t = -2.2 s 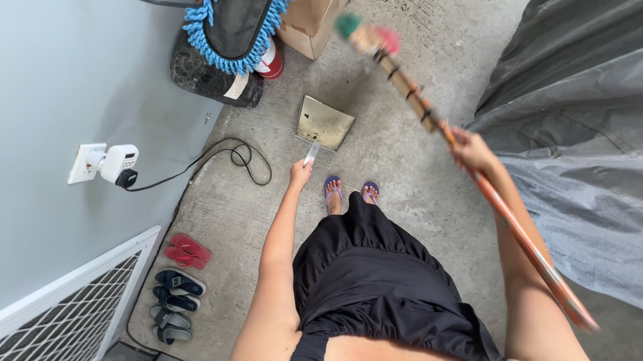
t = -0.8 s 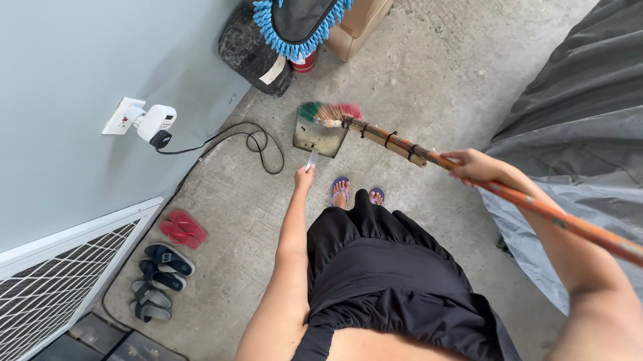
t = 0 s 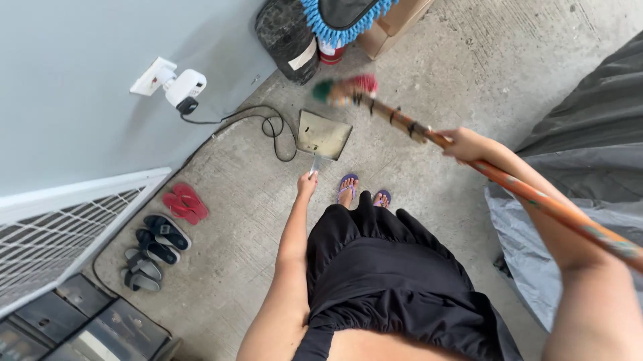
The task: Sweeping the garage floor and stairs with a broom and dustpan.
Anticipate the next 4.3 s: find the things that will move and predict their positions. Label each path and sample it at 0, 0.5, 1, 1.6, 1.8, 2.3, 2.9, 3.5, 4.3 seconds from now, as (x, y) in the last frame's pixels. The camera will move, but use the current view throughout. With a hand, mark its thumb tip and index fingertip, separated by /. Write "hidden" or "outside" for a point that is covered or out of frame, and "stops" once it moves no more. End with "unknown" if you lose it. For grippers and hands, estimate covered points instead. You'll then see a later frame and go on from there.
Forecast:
orange-handled broom with green and red bristles: (434, 137) (428, 156) (397, 134) (455, 153) (435, 135) (448, 157) (450, 136) (448, 157) (429, 189)
metal dustpan with long handle: (323, 137) (317, 144) (319, 145) (322, 140) (330, 137) (345, 138) (343, 130) (344, 130) (355, 134)
left hand: (319, 165)/(319, 176) (316, 168)/(317, 177) (317, 175)/(320, 182) (326, 167)/(325, 178) (326, 166)/(326, 173) (338, 157)/(336, 167) (337, 152)/(334, 162) (340, 151)/(336, 158) (356, 147)/(350, 155)
right hand: (444, 154)/(430, 134) (438, 170)/(424, 152) (396, 144)/(384, 130) (464, 175)/(454, 151) (429, 143)/(425, 128) (453, 169)/(445, 153) (459, 146)/(448, 134) (452, 159)/(442, 152) (428, 198)/(421, 185)

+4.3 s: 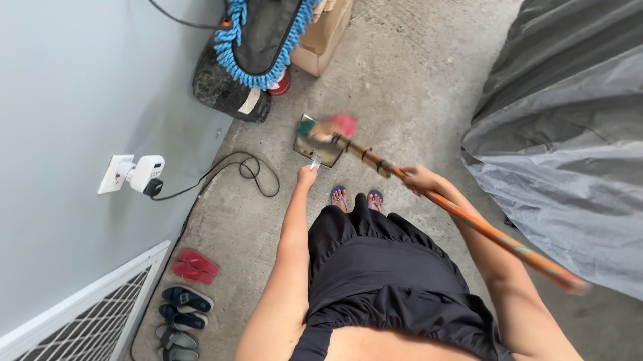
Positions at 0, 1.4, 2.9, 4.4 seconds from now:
orange-handled broom with green and red bristles: (402, 174) (474, 103) (530, 43) (486, 50)
metal dustpan with long handle: (318, 147) (429, 19) outside outside
left hand: (322, 159)/(320, 168) (426, 33)/(416, 44) outside outside
right hand: (404, 183)/(394, 172) (476, 106)/(471, 97) (530, 53)/(528, 41) (486, 56)/(479, 44)

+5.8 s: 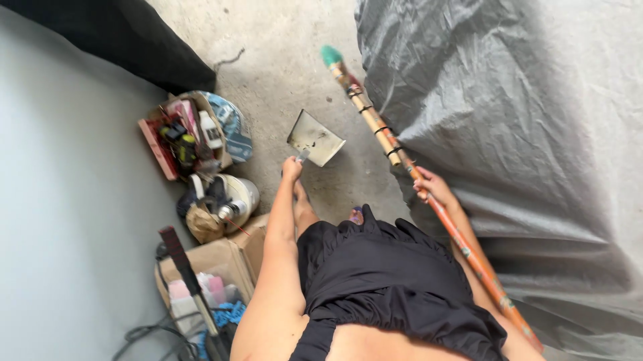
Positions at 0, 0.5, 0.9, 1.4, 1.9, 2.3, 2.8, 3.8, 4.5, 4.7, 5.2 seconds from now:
orange-handled broom with green and red bristles: (410, 168) (371, 117) (332, 122) (372, 68) (334, 77) (371, 13) outside outside outside outside outside
metal dustpan with long handle: (314, 140) (281, 84) (260, 78) (264, 65) (257, 45) (269, 14) outside outside outside outside outside
left hand: (303, 153)/(301, 154) (272, 98)/(270, 100) (261, 87)/(259, 91) (249, 79)/(248, 83) (253, 57)/(251, 60) (252, 24)/(251, 29) outside outside outside outside outside
right hand: (416, 183)/(414, 166) (369, 122)/(366, 114) (330, 124)/(328, 115) (369, 75)/(371, 61) (331, 78)/(328, 73) (369, 17)/(367, 11) outside outside outside outside outside

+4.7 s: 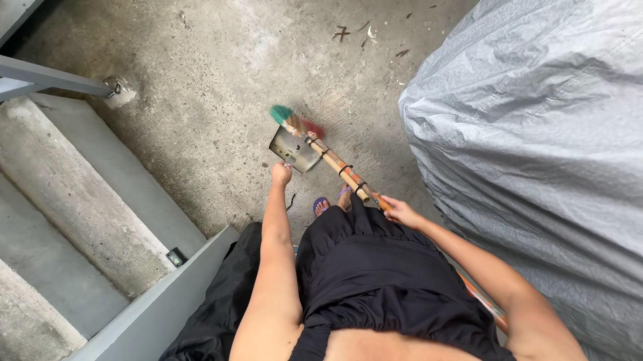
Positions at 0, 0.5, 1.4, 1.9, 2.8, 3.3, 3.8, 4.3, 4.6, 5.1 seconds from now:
orange-handled broom with green and red bristles: (381, 202) (394, 141) (345, 175) (382, 169) (396, 157) (351, 185) (394, 143) (362, 178) (382, 148) (343, 110)
metal dustpan with long handle: (294, 148) (283, 137) (250, 133) (246, 126) (250, 131) (258, 135) (261, 128) (256, 131) (259, 123) (241, 138)
left hand: (293, 157)/(286, 156) (266, 161)/(264, 162) (245, 144)/(241, 144) (230, 158)/(230, 156) (244, 157)/(242, 155) (256, 152)/(253, 151) (248, 154)/(246, 154) (255, 145)/(252, 143) (244, 152)/(242, 152) (233, 161)/(230, 159)
right hand: (383, 213)/(379, 193) (392, 156)/(394, 133) (352, 188)/(345, 168) (380, 181)/(381, 161) (392, 168)/(398, 149) (351, 190)/(353, 181) (394, 158)/(399, 138) (362, 189)/(363, 172) (380, 159)/(380, 140) (347, 116)/(340, 105)

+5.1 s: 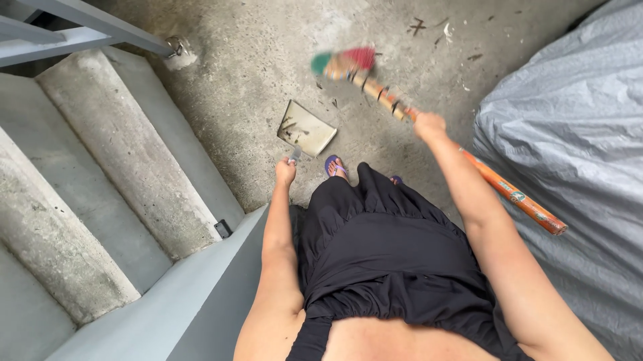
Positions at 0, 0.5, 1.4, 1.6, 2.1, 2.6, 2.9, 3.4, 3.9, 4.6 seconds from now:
orange-handled broom with green and red bristles: (414, 116) (433, 158) (412, 179) (437, 175) (503, 108) (485, 103) (434, 122) (441, 57) (368, 148) (349, 187)
metal dustpan with long handle: (305, 130) (298, 135) (302, 120) (306, 110) (354, 64) (383, 5) outside outside outside (359, 27)
left hand: (295, 153)/(291, 150) (287, 151)/(285, 151) (295, 140)/(291, 139) (297, 132)/(293, 130) (329, 87)/(325, 88) (353, 29)/(346, 29) outside outside outside (332, 11)/(332, 8)
right hand: (418, 124)/(410, 111) (439, 173)/(430, 152) (418, 192)/(412, 172) (438, 191)/(440, 170) (494, 115)/(510, 102) (478, 110)/(489, 101) (428, 125)/(440, 115) (432, 65)/(447, 53) (373, 150)/(375, 143) (344, 183)/(359, 187)

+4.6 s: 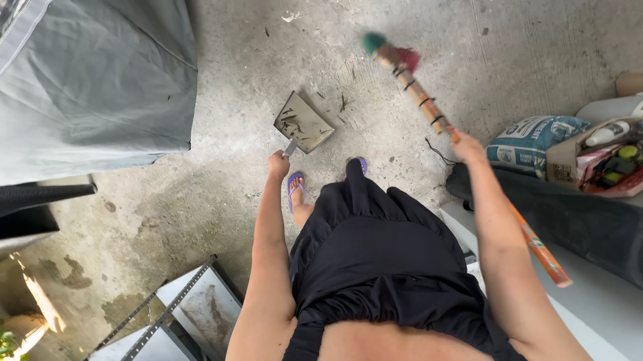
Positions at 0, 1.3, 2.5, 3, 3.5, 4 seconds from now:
orange-handled broom with green and red bristles: (454, 137) (393, 178) (414, 311) outside outside outside
metal dustpan with long handle: (302, 123) (301, 136) (319, 177) (319, 177) hidden hidden
left hand: (290, 149)/(287, 147) (287, 176)/(273, 157) outside outside outside outside
right hand: (448, 144)/(454, 125) (394, 180)/(390, 169) (393, 274)/(392, 264) (381, 356)/(387, 348) outside outside

